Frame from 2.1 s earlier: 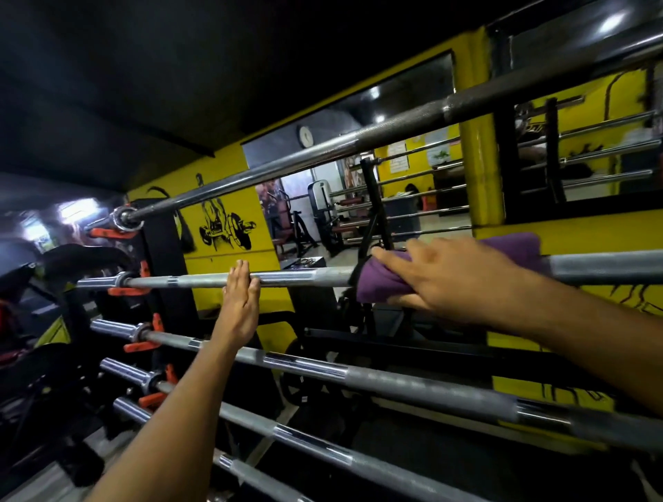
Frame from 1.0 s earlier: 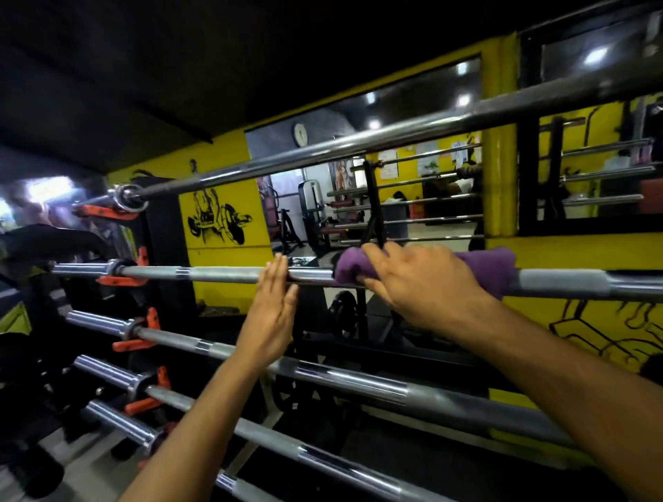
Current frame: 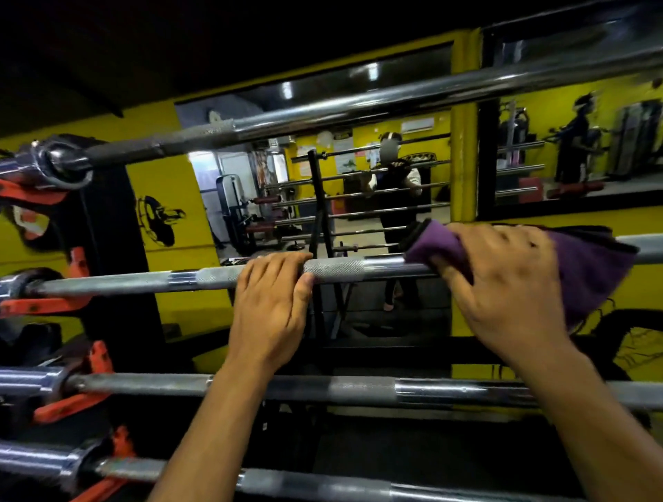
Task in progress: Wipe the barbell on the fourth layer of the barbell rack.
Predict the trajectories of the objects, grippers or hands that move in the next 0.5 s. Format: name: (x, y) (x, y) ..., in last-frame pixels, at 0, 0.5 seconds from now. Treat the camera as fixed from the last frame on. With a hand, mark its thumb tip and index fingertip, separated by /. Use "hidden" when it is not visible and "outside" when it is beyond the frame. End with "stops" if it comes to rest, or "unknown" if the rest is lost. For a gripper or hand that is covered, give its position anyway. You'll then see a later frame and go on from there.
purple cleaning cloth: (534, 264) (502, 270)

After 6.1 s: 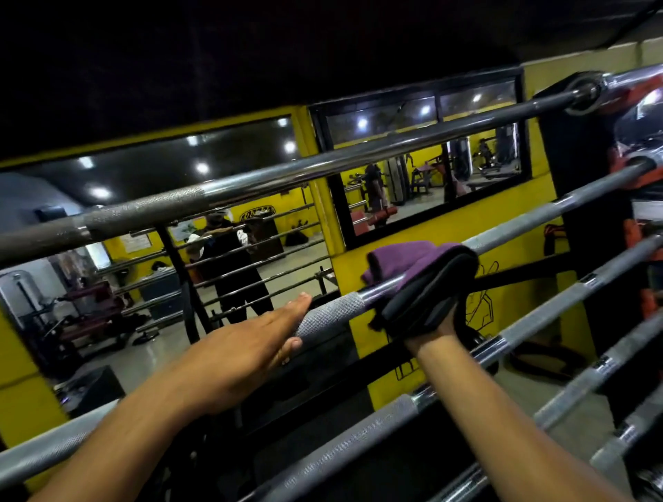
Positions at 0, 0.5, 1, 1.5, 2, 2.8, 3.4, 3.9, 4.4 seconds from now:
purple cleaning cloth: (420, 285) (391, 300) (349, 323) (203, 396) (314, 337) (287, 356) (155, 425) (167, 414) (129, 430)

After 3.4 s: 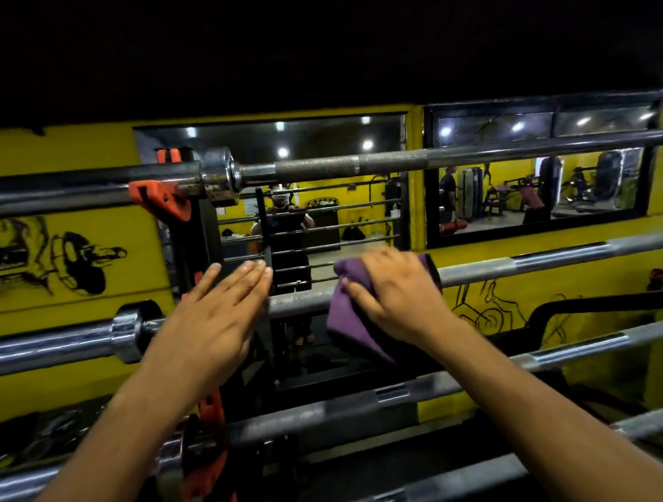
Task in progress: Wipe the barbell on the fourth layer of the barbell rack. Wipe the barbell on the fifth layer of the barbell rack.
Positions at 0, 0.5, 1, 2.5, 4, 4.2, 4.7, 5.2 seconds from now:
purple cleaning cloth: (371, 305) (374, 302) (350, 305) (364, 314) hidden hidden hidden hidden
left hand: (249, 321)/(261, 278) (238, 321)/(247, 290) (190, 312)/(185, 283) (176, 316)/(189, 293) unknown
right hand: (348, 280)/(361, 270) (335, 274)/(356, 284) (309, 277)/(330, 284) (341, 300)/(343, 284) unknown

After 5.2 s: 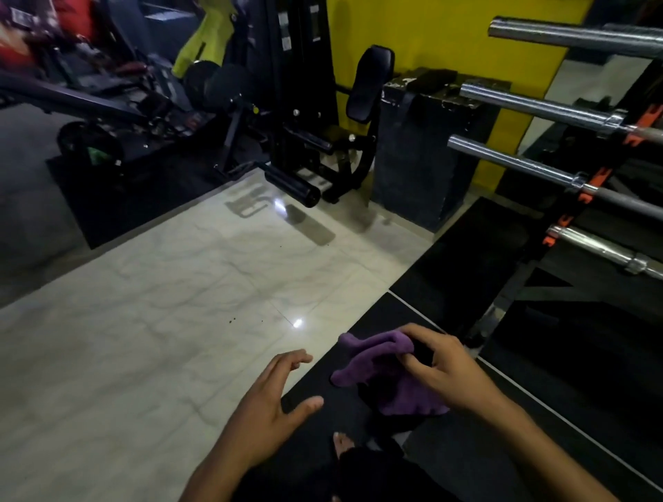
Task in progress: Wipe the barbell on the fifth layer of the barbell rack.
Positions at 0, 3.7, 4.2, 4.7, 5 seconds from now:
purple cleaning cloth: (392, 375) hidden hidden outside outside

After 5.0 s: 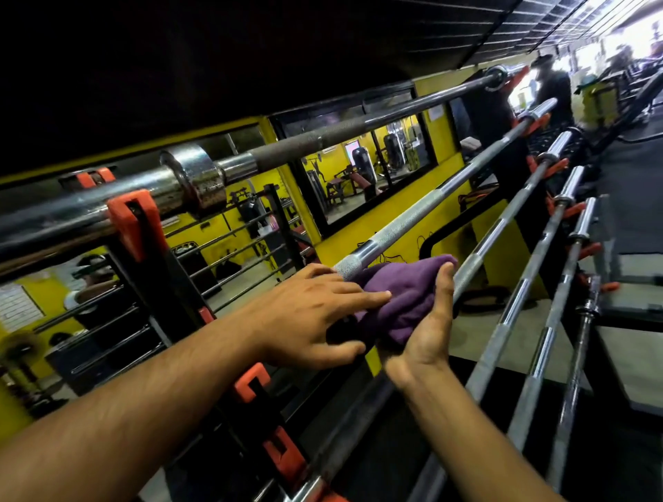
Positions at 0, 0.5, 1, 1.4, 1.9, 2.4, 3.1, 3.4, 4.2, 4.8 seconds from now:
purple cleaning cloth: (402, 296) (422, 201) (401, 216) (387, 243) (371, 249) (310, 302) (315, 297) (357, 269) (319, 378) (213, 359)
left hand: (368, 340)/(392, 294) (331, 304)/(355, 257) (326, 300)/(351, 255) (324, 300)/(350, 254) (200, 385)/(231, 332) (187, 384)/(218, 336) (185, 390)/(213, 330) (187, 384)/(215, 329) (77, 435)/(124, 353) outside/(13, 490)
right hand: (437, 264)/(394, 267) (451, 178)/(435, 190) (424, 195)/(409, 205) (405, 217)/(385, 234) (393, 223)/(373, 232) (345, 266)/(306, 283) (358, 253)/(325, 272) (374, 233)/(348, 246) (309, 326)/(300, 331) (171, 396)/(197, 368)

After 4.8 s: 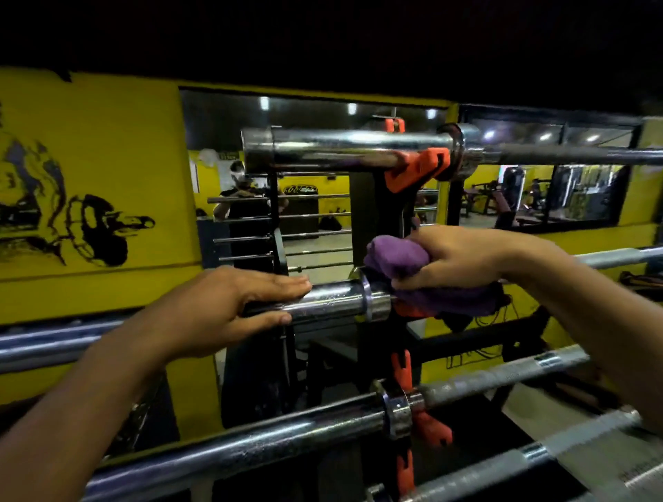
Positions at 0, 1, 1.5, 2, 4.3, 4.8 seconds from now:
purple cleaning cloth: (430, 277) (428, 279) (406, 205) (349, 257) (368, 365) hidden
left hand: (296, 315)/(318, 282) (298, 317)/(317, 282) (298, 319)/(318, 283) (290, 319)/(313, 286) (285, 301)/(306, 282) (282, 299)/(305, 281)
right hand: (394, 284)/(414, 277) (392, 283)/(405, 273) (392, 236)/(394, 185) (320, 258)/(332, 260) (409, 332)/(388, 337) unknown

